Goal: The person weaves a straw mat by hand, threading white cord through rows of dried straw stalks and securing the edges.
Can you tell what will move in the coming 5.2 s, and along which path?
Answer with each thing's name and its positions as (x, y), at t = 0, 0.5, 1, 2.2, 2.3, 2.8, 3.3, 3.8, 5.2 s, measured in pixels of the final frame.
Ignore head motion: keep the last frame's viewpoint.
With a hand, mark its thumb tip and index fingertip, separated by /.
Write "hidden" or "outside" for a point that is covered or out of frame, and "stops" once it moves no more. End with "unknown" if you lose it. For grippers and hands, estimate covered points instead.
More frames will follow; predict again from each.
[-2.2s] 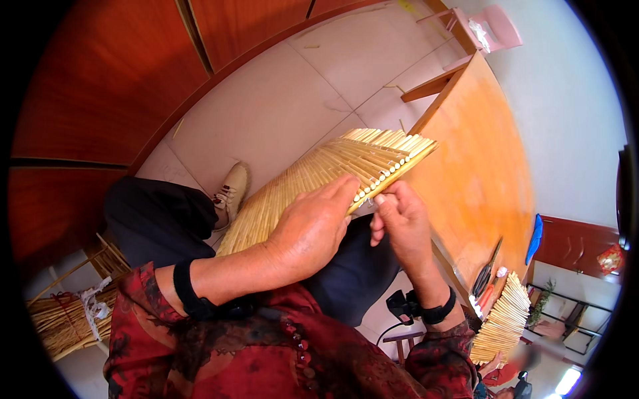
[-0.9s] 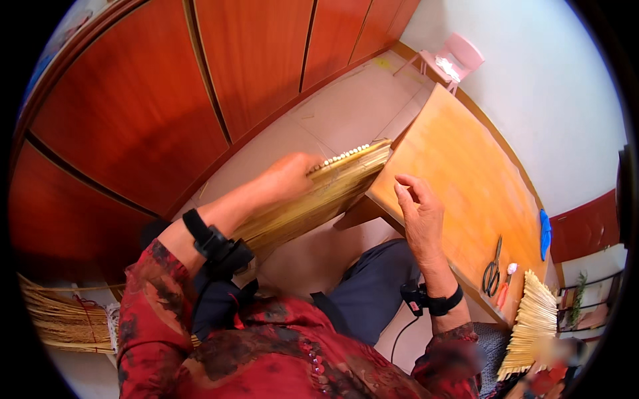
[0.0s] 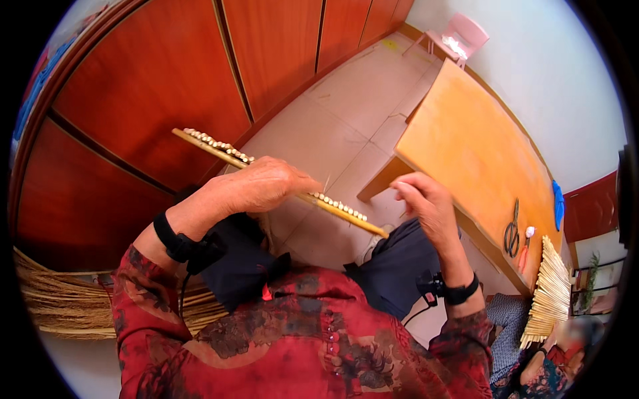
woven straw mat: (285, 188) (289, 232) (285, 226) (289, 228) (288, 226) (287, 220) (283, 213) (278, 213) (287, 219)
needle threaded with white cord: (326, 186) (323, 237) (320, 239) (360, 202) (351, 202) (347, 224) (314, 204) (329, 214) (395, 224)
left hand: (293, 191)/(313, 189) (293, 237)/(318, 236) (294, 250)/(313, 244) (298, 261)/(310, 242) (302, 265)/(311, 242) (298, 260)/(310, 243) (299, 263)/(309, 250) (302, 264)/(312, 256) (259, 239)/(278, 217)
right hand: (398, 188)/(392, 191) (328, 236)/(327, 243) (320, 241)/(322, 246) (359, 160)/(357, 163) (346, 195)/(347, 190) (352, 225)/(350, 225) (338, 195)/(336, 211) (338, 194)/(337, 208) (409, 222)/(410, 217)

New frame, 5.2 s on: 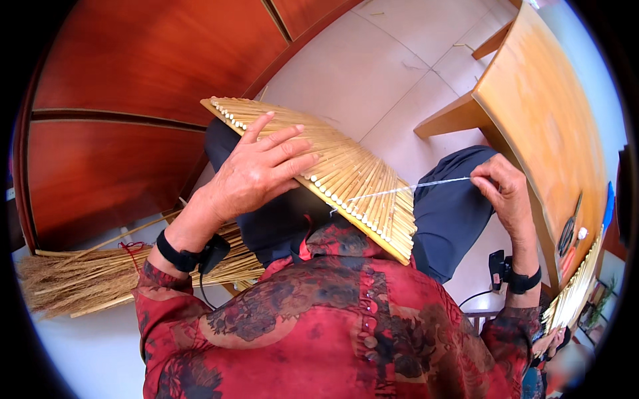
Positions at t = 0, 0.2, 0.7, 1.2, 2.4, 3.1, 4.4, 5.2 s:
woven straw mat: (327, 160) (324, 162) (330, 161) (326, 159) (321, 157) (339, 140) (332, 141) (327, 134)
needle threaded with white cord: (459, 180) (471, 171) (456, 126) (351, 205) (351, 207) (389, 155) (379, 158) (385, 160)
left hand: (291, 183)/(315, 159) (292, 187)/(314, 169) (311, 204)/(331, 184) (315, 207)/(329, 188) (318, 207)/(329, 189) (362, 155)/(370, 136) (343, 155)/(351, 147) (340, 155)/(356, 144)
right hand: (475, 181)/(478, 176) (484, 172)/(488, 171) (456, 124)/(449, 118) (364, 212)/(352, 203) (369, 207)/(348, 204) (410, 155)/(393, 150) (387, 160)/(372, 150) (399, 163)/(388, 154)

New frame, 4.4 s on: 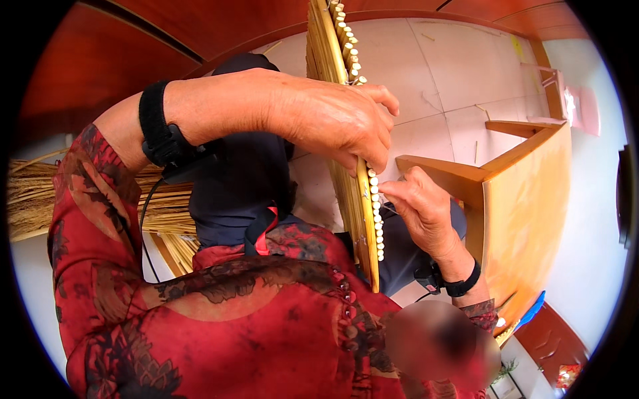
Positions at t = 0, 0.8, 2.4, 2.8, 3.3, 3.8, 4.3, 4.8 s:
woven straw mat: (347, 155) (347, 144) (343, 150) (345, 150) (342, 150) (362, 147) (359, 134) (385, 125)
needle threaded with white cord: (381, 194) (384, 197) (376, 195) (362, 188) (353, 187) (394, 170) (408, 148) (418, 161)
left hand: (351, 176)/(364, 173) (349, 173)/(370, 173) (352, 178)/(369, 174) (356, 176)/(375, 173) (355, 174)/(371, 170) (383, 148)/(401, 138) (396, 130)/(420, 128) (410, 115)/(430, 109)
right hand: (386, 198)/(381, 185) (395, 206)/(391, 193) (380, 201)/(375, 188) (379, 200)/(379, 181) (358, 195)/(380, 172) (418, 197)/(422, 177) (414, 167)/(420, 162) (345, 225)/(348, 224)

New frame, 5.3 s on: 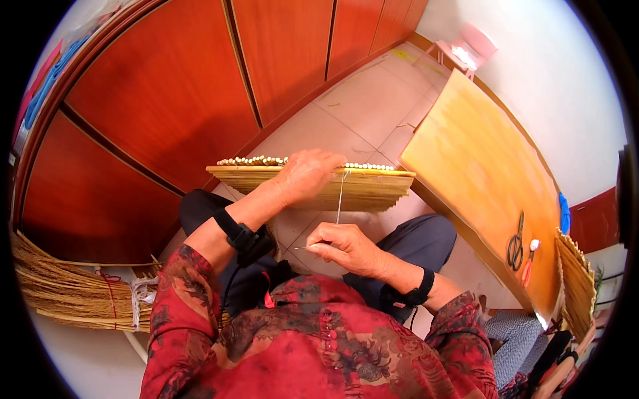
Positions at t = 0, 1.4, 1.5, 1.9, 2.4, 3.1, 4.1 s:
woven straw mat: (315, 188) (336, 191) (335, 191) (332, 195) (333, 189) (315, 176) (305, 185)
needle threaded with white cord: (324, 239) (379, 194) (375, 194) (380, 194) (408, 213) (429, 161) (331, 158)
left hand: (333, 177)/(342, 163) (363, 193)/(372, 181) (362, 193)/(369, 181) (356, 186)/(364, 171) (330, 178)/(329, 161) (310, 152)/(306, 141) (310, 164)/(311, 154)
right hand: (313, 249)/(314, 246) (370, 201)/(362, 209) (365, 203)/(357, 212) (376, 206)/(378, 205) (422, 228)/(424, 225) (453, 172)/(456, 173) (342, 170)/(336, 155)

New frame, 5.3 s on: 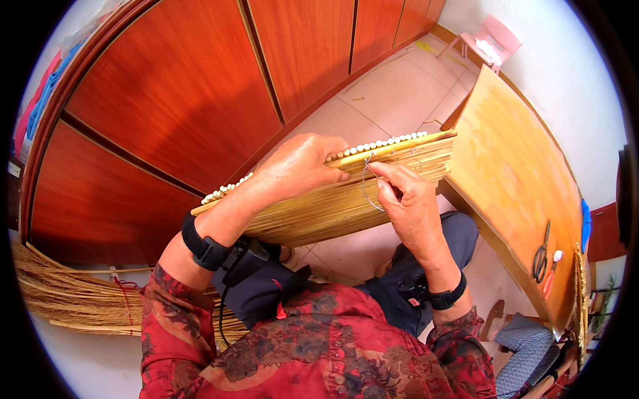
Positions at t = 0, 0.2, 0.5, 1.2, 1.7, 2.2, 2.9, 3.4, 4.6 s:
woven straw mat: (329, 197) (330, 198) (331, 198) (344, 201) (352, 214) (363, 222) (369, 229) (378, 227) (382, 226)
needle threaded with white cord: (367, 170) (367, 170) (367, 170) (388, 187) (390, 227) (399, 251) (400, 278) (400, 274) (395, 268)
left hand: (343, 175)/(343, 160) (343, 176)/(343, 160) (341, 177)/(342, 161) (358, 192)/(361, 173) (363, 221)/(368, 209) (374, 245)/(383, 230) (378, 270)/(390, 255) (380, 266)/(400, 250) (380, 266)/(398, 245)
right hand: (381, 183)/(372, 167) (381, 184)/(373, 168) (383, 187)/(374, 169) (403, 205)/(394, 188) (394, 235)/(392, 224) (402, 260)/(396, 252) (405, 283)/(397, 275) (403, 283)/(397, 273) (396, 277)/(390, 267)

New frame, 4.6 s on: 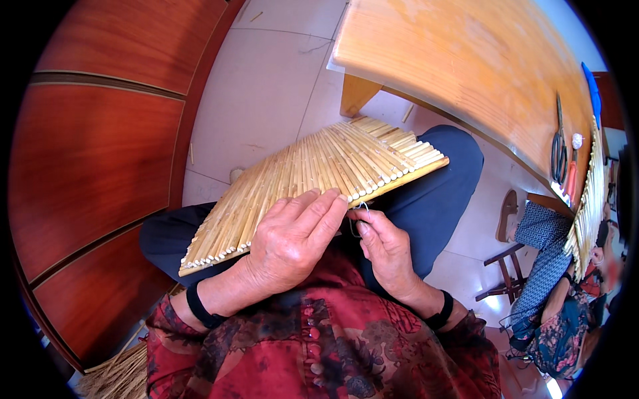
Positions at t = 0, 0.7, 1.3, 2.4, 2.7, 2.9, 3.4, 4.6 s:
woven straw mat: (308, 177) (304, 179) (305, 179) (283, 188) (294, 182) (305, 179) (313, 173) (293, 185)
needle threaded with white cord: (356, 213) (355, 212) (359, 209) (369, 211) (369, 210) (364, 215) (361, 217) (367, 207)
right hand: (360, 226)/(350, 214) (359, 220)/(347, 209) (360, 216)/(346, 209) (367, 210)/(355, 208) (363, 212)/(352, 211) (360, 215)/(348, 215) (357, 219)/(345, 218) (359, 204)/(349, 210)

